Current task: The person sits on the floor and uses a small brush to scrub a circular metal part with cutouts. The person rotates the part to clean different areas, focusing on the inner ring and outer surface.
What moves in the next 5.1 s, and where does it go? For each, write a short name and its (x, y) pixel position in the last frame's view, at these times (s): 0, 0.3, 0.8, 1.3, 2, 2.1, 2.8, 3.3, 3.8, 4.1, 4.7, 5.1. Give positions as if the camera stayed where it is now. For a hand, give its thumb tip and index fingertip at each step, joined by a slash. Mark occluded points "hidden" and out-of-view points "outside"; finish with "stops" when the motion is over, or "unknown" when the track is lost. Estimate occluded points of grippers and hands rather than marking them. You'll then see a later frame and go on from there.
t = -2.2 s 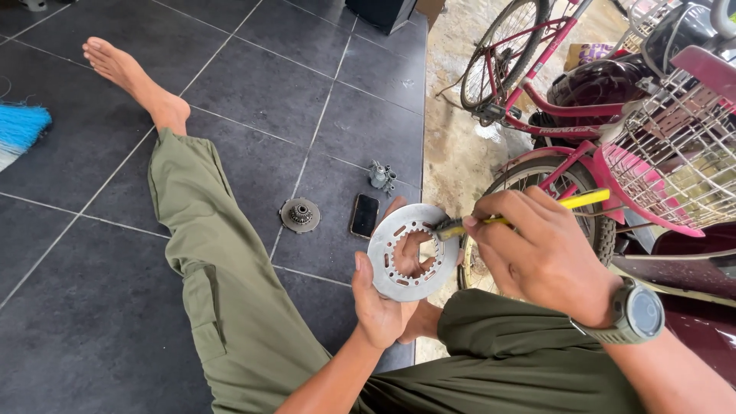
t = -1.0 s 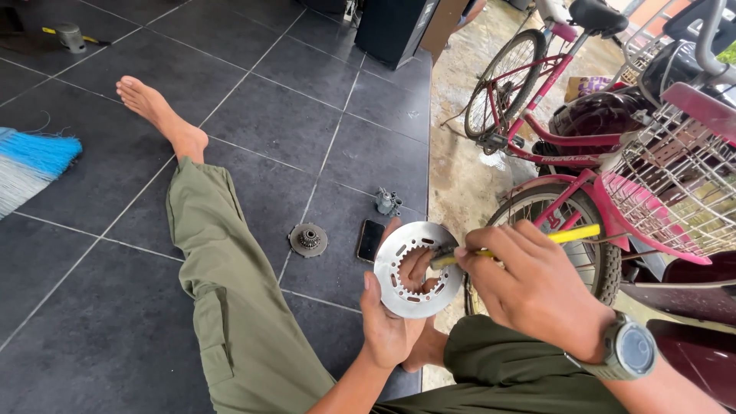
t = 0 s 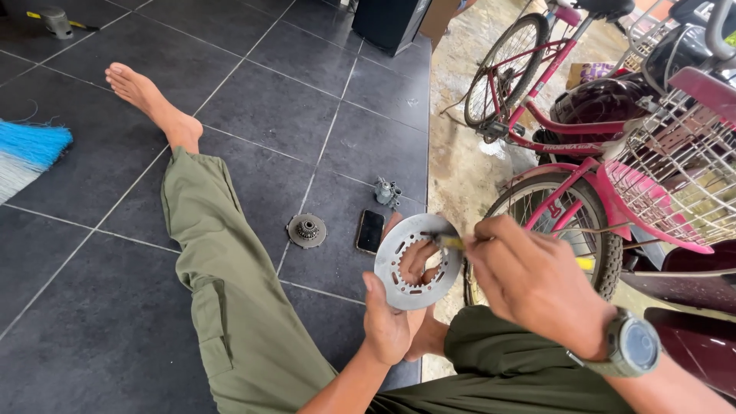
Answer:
round silver metal plate with cutouts: (419, 261) (424, 264) (428, 266) (432, 268) (434, 273) (449, 285) (430, 274) (434, 279) (424, 272) stops
left hand: (366, 276)/(399, 216) (376, 274)/(408, 221) (381, 273)/(417, 221) (386, 274)/(420, 225) (407, 280)/(419, 235) (440, 285)/(443, 242) (418, 276)/(415, 234) (423, 283)/(420, 240) (411, 280)/(406, 236) (409, 281)/(407, 236) (404, 279)/(405, 231) (407, 279)/(408, 230)
right hand: (470, 253)/(480, 253) (475, 253)/(479, 249) (471, 254)/(484, 261) (481, 254)/(496, 260) (485, 259)/(494, 263) (474, 268)/(481, 266) (482, 263)/(495, 269) (476, 260)/(488, 269) (480, 262)/(491, 267) (479, 263)/(487, 263) (477, 260)/(492, 269) (477, 261)/(492, 268)

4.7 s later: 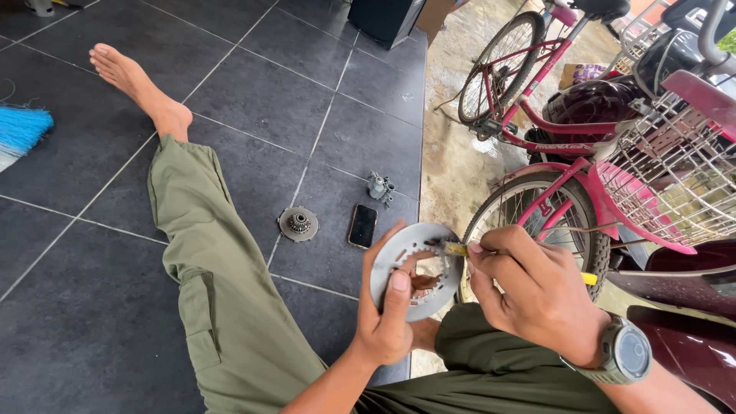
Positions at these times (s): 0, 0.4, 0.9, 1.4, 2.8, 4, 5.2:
round silver metal plate with cutouts: (416, 271) (419, 272) (436, 281) (412, 269) (429, 277) (423, 273) (436, 276)
left hand: (400, 277)/(401, 227) (403, 277)/(404, 226) (423, 283)/(427, 234) (394, 274)/(399, 222) (403, 279)/(425, 226) (396, 276)/(414, 223) (403, 272)/(427, 225)

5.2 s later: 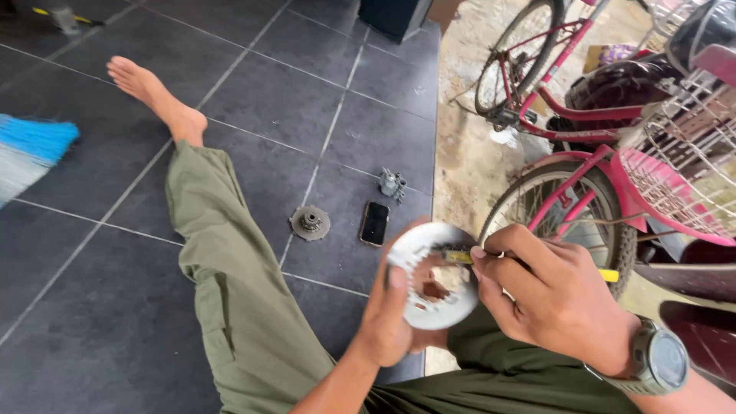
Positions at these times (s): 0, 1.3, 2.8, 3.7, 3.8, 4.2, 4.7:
round silver metal plate with cutouts: (432, 276) (430, 277) (412, 257) (408, 253) stops
small yellow-handled brush: (462, 258) (460, 255) (454, 260) (456, 254) (448, 269) (437, 281) (437, 283)
left hand: (396, 273)/(425, 224) (383, 270)/(435, 223) (379, 245)/(412, 210) (368, 242)/(400, 209) stops
right hand: (479, 269)/(491, 272) (475, 264)/(492, 271) (471, 267)/(485, 278) (470, 262)/(485, 272) (461, 281)/(476, 286) (451, 287)/(465, 292) (452, 294)/(464, 302)

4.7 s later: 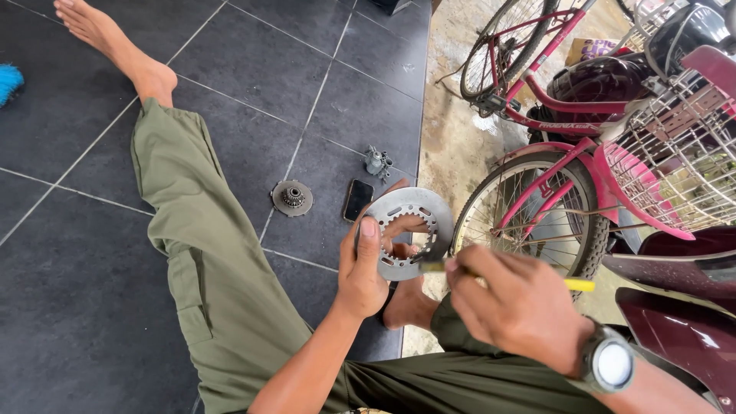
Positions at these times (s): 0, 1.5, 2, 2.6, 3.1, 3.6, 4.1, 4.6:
small yellow-handled brush: (439, 266) (437, 265) (441, 263) (437, 267) (451, 247) (455, 246) (441, 258) (443, 256)
right hand: (455, 278)/(466, 285) (451, 273)/(463, 279) (454, 274)/(466, 276) (451, 279)/(462, 280) (463, 256)/(480, 267) (464, 256)/(483, 269) (453, 268)/(468, 274) (457, 266)/(469, 271)

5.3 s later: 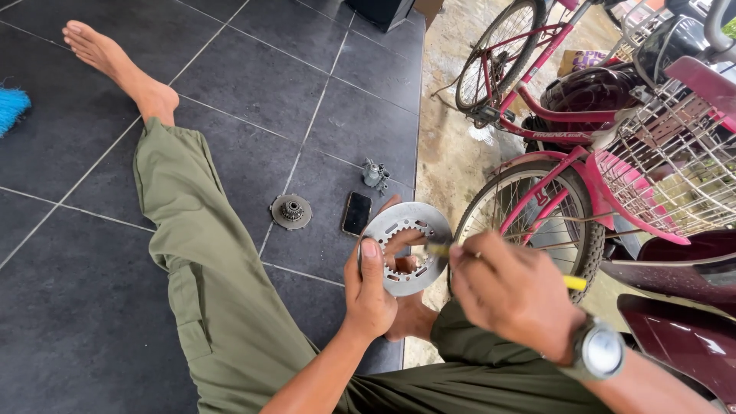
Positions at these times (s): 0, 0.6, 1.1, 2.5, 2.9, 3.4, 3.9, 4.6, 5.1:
round silver metal plate with cutouts: (406, 248) (410, 250) (412, 251) stops
small yellow-handled brush: (443, 250) (444, 248) (452, 236) (449, 241) (459, 226) (456, 235) (444, 246) (457, 236) (457, 226)
left hand: (368, 243)/(393, 204) (374, 240)/(404, 208) (377, 243)/(404, 206) (371, 245)/(404, 209) (374, 246)/(406, 208) (375, 247)/(408, 209) (375, 246)/(411, 207) (379, 250)/(415, 212) (369, 250)/(410, 207)
right hand: (455, 258)/(467, 267) (455, 258)/(472, 269) (463, 246)/(483, 261) (459, 249)/(480, 266) (471, 235)/(489, 249) (466, 246)/(486, 257) (456, 253)/(474, 268) (466, 243)/(488, 260) (471, 237)/(489, 253)

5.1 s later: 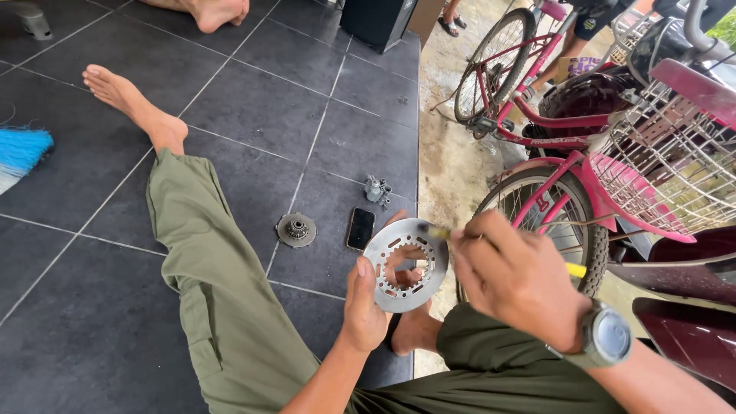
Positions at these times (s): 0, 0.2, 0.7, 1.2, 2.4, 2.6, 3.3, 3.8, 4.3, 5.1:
round silver metal plate with cutouts: (405, 265) (406, 267) (414, 262) (400, 251) (406, 262) (403, 259) (405, 263) (415, 267) (418, 264) (412, 271)
small yellow-handled brush: (443, 233) (452, 218) (503, 214) (469, 227) (484, 194) (540, 161) (462, 294) (486, 269) (453, 268) (448, 267)
left hand: (361, 260)/(401, 218) (358, 261)/(403, 220) (362, 252)/(400, 213) (333, 245)/(387, 199) (348, 249)/(396, 203) (351, 250)/(394, 201) (347, 247)/(406, 207) (354, 244)/(425, 207) (360, 248)/(428, 211) (357, 260)/(425, 219)
right hand: (456, 242)/(475, 257) (461, 228)/(478, 238) (483, 211)/(487, 205) (453, 237)/(454, 223) (446, 210)/(483, 137) (509, 161)/(603, 72) (443, 321)/(426, 267) (478, 288)/(471, 260) (469, 281)/(465, 267) (463, 277)/(467, 275)

